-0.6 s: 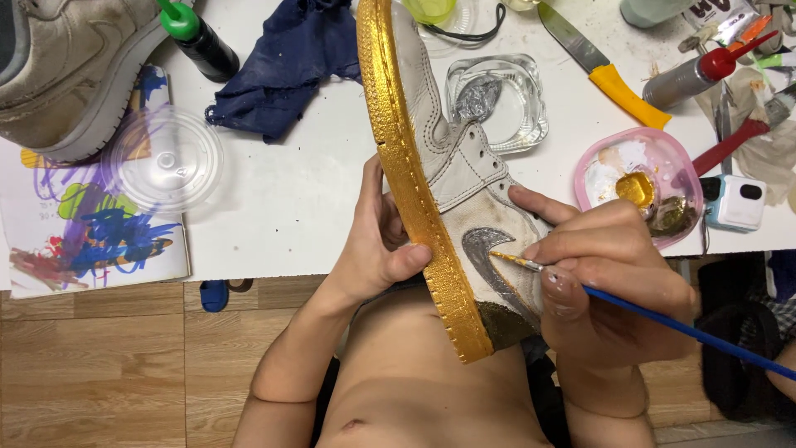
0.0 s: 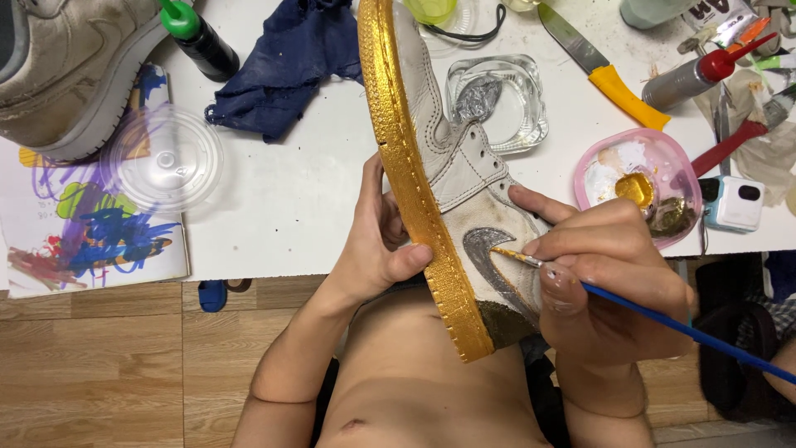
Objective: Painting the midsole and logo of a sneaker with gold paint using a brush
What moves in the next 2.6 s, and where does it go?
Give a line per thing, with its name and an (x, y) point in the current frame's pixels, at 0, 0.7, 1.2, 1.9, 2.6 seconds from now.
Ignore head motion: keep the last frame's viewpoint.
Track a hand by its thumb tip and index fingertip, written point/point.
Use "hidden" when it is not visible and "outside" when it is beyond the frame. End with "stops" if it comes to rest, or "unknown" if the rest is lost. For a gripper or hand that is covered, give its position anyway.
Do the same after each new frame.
thin blue paintbrush: (647, 314) (648, 316) (650, 319) (650, 326) (650, 333)
right hand: (563, 260)/(555, 288) (562, 261)/(561, 296) (581, 273)/(602, 274) (580, 273)/(564, 286) (577, 273)/(565, 285)

